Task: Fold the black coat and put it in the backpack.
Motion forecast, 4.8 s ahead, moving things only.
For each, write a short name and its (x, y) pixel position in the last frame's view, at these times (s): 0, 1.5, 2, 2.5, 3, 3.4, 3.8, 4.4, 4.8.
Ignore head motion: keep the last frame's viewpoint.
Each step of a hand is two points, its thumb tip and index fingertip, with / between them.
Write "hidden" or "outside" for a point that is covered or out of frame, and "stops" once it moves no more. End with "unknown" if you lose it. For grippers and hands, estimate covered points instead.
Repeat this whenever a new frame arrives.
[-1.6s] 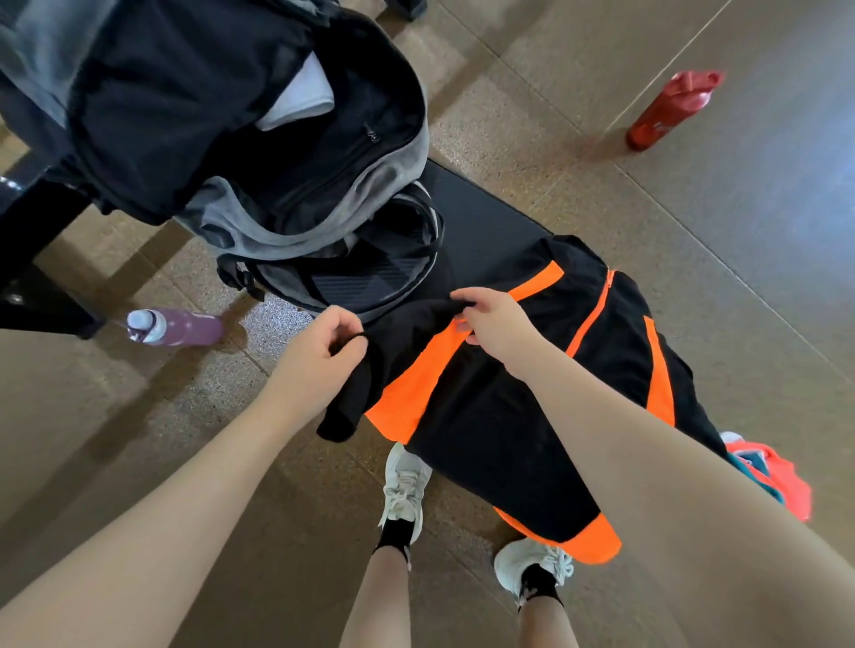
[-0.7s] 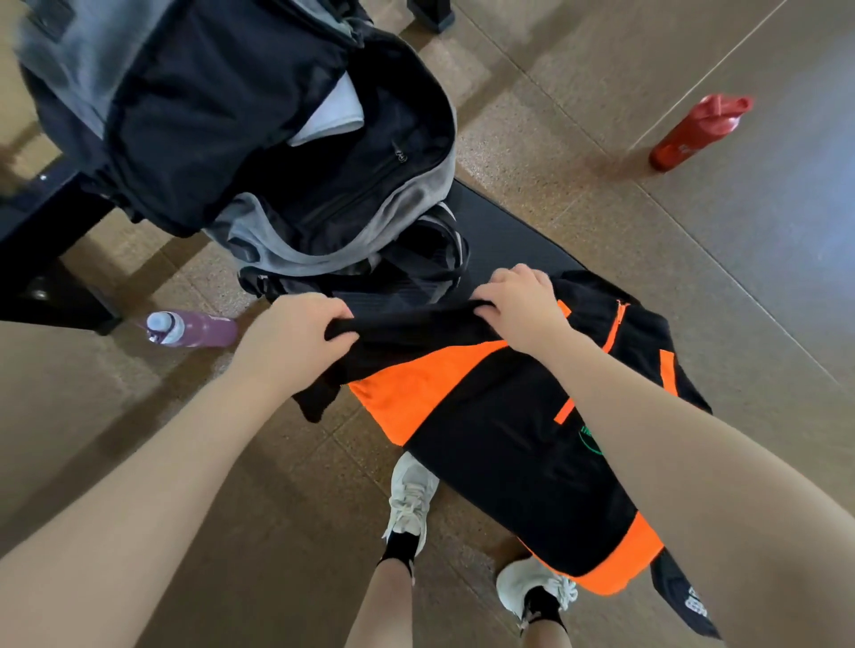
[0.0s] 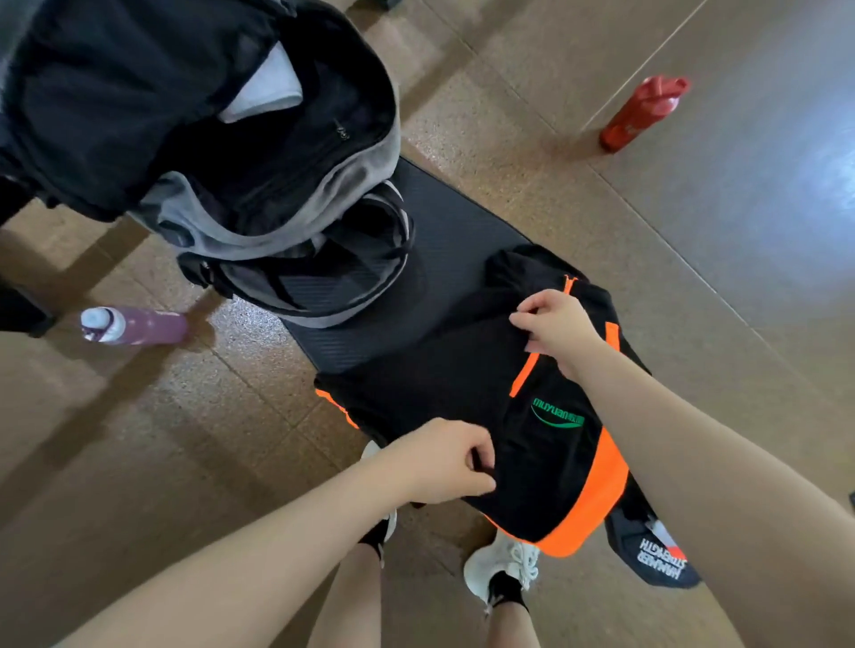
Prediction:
black coat with orange panels: (494, 408) (514, 380) (521, 381) (549, 389) (524, 369) (525, 372) (548, 430) (496, 432) (449, 420)
left hand: (500, 474)/(497, 459) (496, 341)/(476, 295) (600, 432)/(613, 394) (689, 478)/(655, 415) (569, 368)/(583, 337) (579, 468)/(628, 480) (605, 482)/(592, 480) (491, 515)/(508, 518) (463, 506)/(476, 488)
right hand: (511, 317)/(518, 312) (667, 424)/(669, 404) (666, 449)/(683, 465) (669, 407)/(652, 401) (616, 493)/(611, 478) (561, 529)/(587, 508) (562, 576)/(569, 586) (470, 540)/(490, 524) (487, 516)/(481, 527)

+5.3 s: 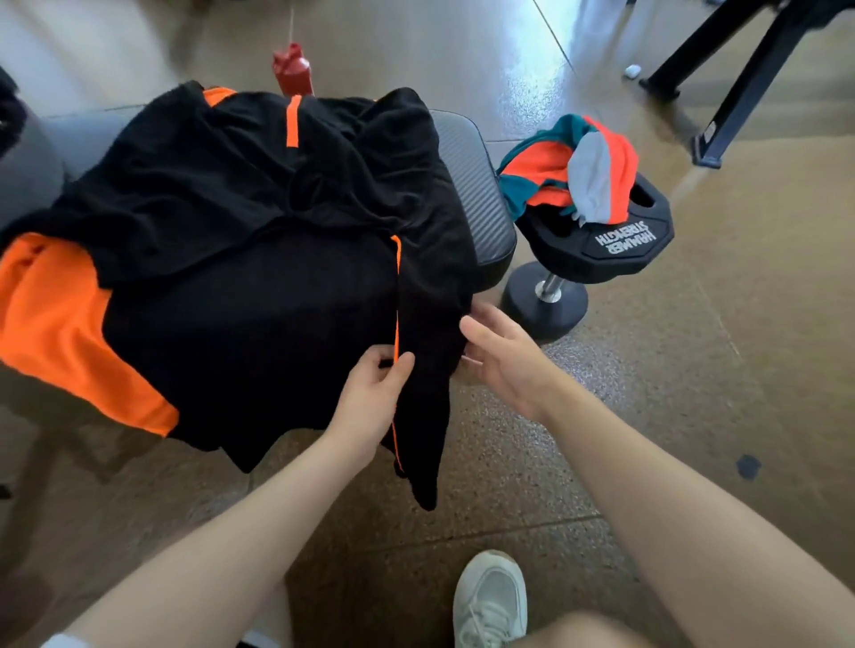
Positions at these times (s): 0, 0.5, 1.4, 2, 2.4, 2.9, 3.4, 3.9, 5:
black coat with orange panels: (267, 267) (259, 280) (233, 313) (295, 249) (309, 232) (297, 241) (264, 231) (275, 257) (298, 269)
left hand: (415, 353)/(419, 356) (347, 373)/(348, 355) (4, 309)/outside (152, 203)/(157, 178) (180, 188)/(144, 159) (223, 223)/(127, 194) (143, 195)/(125, 187) (233, 356)/(206, 352) (256, 430)/(248, 405)
right hand: (455, 322)/(445, 309) (435, 314)/(456, 310) (173, 211)/(162, 207) (252, 150)/(284, 165) (287, 68)/(285, 77) (265, 157)/(266, 136) (309, 208)/(307, 195) (393, 310)/(404, 314) (390, 399)/(390, 377)

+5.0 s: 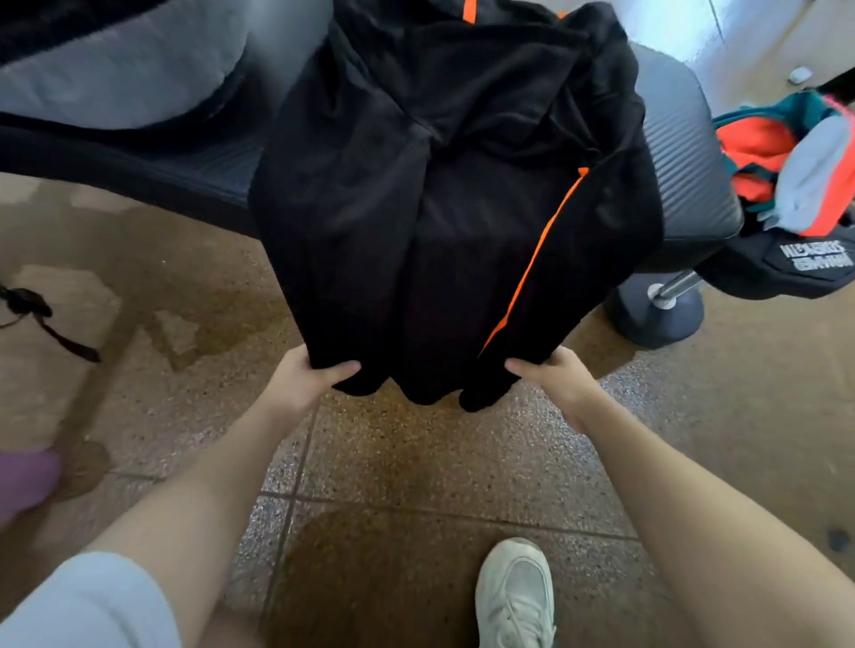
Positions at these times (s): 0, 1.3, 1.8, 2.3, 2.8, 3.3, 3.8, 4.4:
black coat with orange panels: (448, 200) (473, 113) (492, 87) outside (485, 15) (478, 43) (476, 73) (473, 65)
left hand: (364, 362)/(355, 333) (347, 62)/(377, 41) (378, 135)/(441, 19) outside outside (447, 29)/(437, 2) (355, 79)/(303, 52) (266, 136)/(254, 150)
right hand: (506, 367)/(507, 344) (626, 110)/(641, 80) (592, 147)/(586, 105) outside outside (494, 25)/(487, 9) (605, 145)/(633, 116) (640, 230)/(635, 254)

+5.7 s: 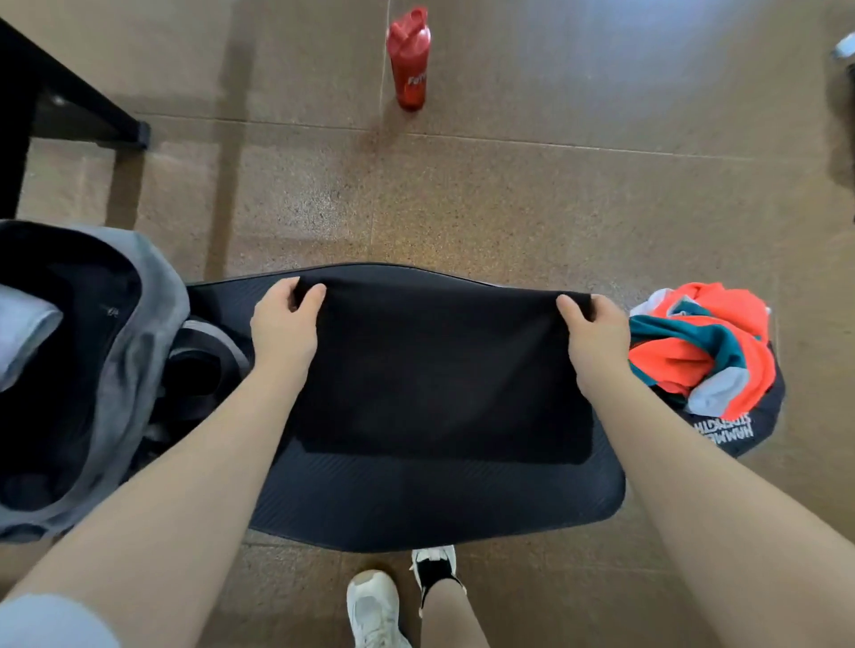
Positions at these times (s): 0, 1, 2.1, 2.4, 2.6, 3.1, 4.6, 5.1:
black coat with orange panels: (441, 371) (439, 376) (441, 497) (442, 372) (456, 372) (448, 366) (342, 356) (369, 363)
left hand: (320, 282)/(315, 284) (375, 439)/(367, 387) (334, 408)/(324, 398) (338, 287)/(314, 272) (418, 368)/(405, 314) (486, 404)/(470, 336) (315, 319)/(322, 266) (362, 414)/(341, 295)
right hand: (558, 294)/(558, 298) (507, 448)/(513, 403) (553, 430)/(565, 422) (568, 294)/(586, 287) (527, 356)/(550, 314) (556, 388)/(586, 373) (336, 360)/(368, 300) (362, 405)/(413, 333)

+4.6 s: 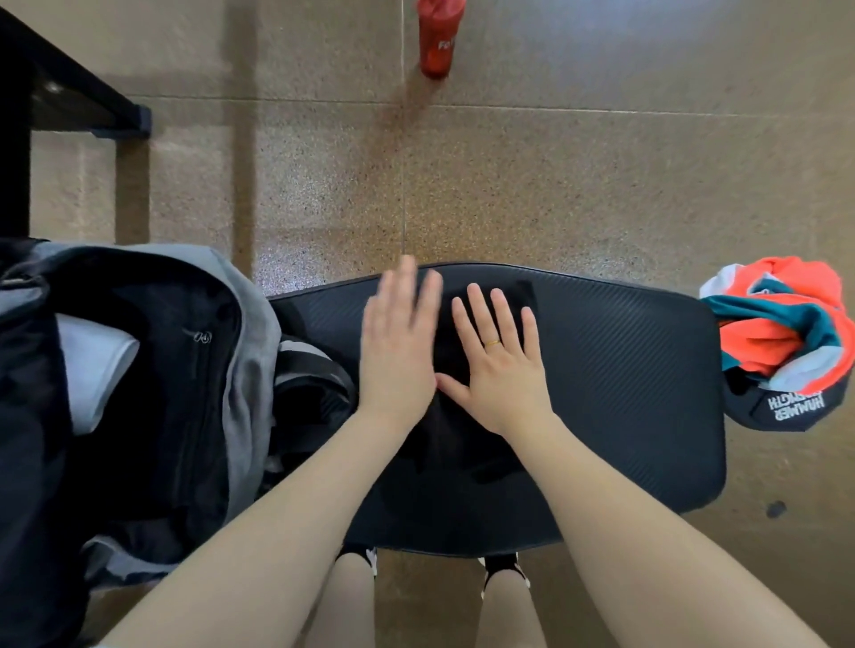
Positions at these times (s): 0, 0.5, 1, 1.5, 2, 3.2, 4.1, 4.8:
black coat with orange panels: (448, 367) (473, 372) (466, 382) (398, 459) (96, 509) (133, 433) (158, 396) (182, 416)
gray and black backpack: (134, 414) (134, 414) (134, 414) (134, 414) outside outside outside outside
left hand: (420, 331)/(423, 273) (467, 423)/(441, 302) (483, 338)/(466, 271) (393, 482)/(333, 414) (71, 426)/outside outside (191, 461)/(158, 370) (209, 415)/(191, 345)
right hand: (438, 371)/(462, 304) (474, 417)/(513, 336) (484, 341)/(504, 322) (402, 495)/(340, 349) (87, 449)/(12, 396) (108, 469)/(73, 373) (260, 344)/(200, 318) (339, 351)/(303, 356)

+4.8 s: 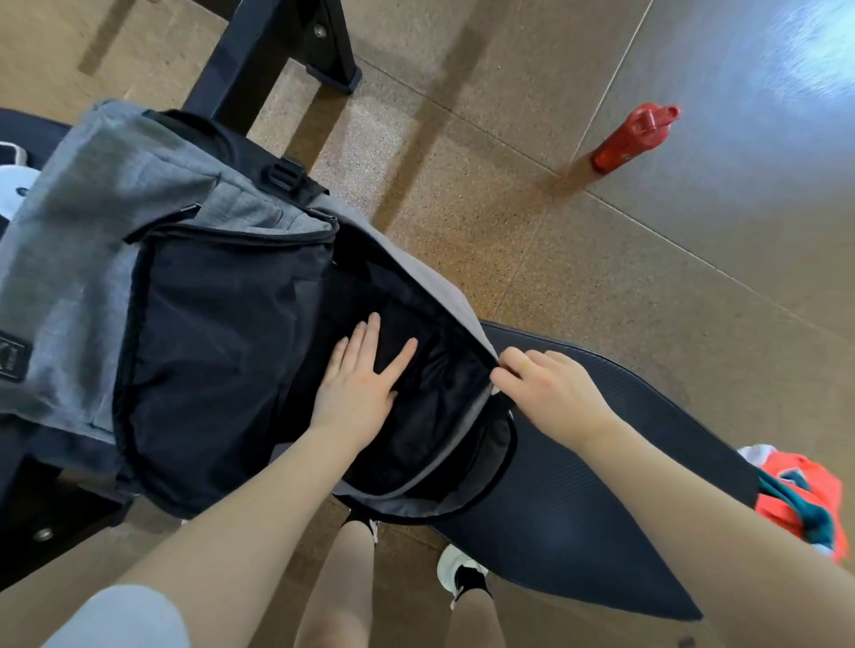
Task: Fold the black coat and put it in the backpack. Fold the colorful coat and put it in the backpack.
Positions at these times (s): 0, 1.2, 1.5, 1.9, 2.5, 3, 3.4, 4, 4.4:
orange, teal and white coat: (798, 497) (813, 515) (775, 495) outside outside outside outside outside outside
gray and black backpack: (240, 321) (373, 551) stops
left hand: (396, 388)/(414, 332) (830, 530)/(833, 513) (800, 521)/(804, 508) outside outside unknown
right hand: (530, 396)/(512, 390) (847, 553)/(854, 543) (799, 528)/(805, 525) outside outside outside unknown

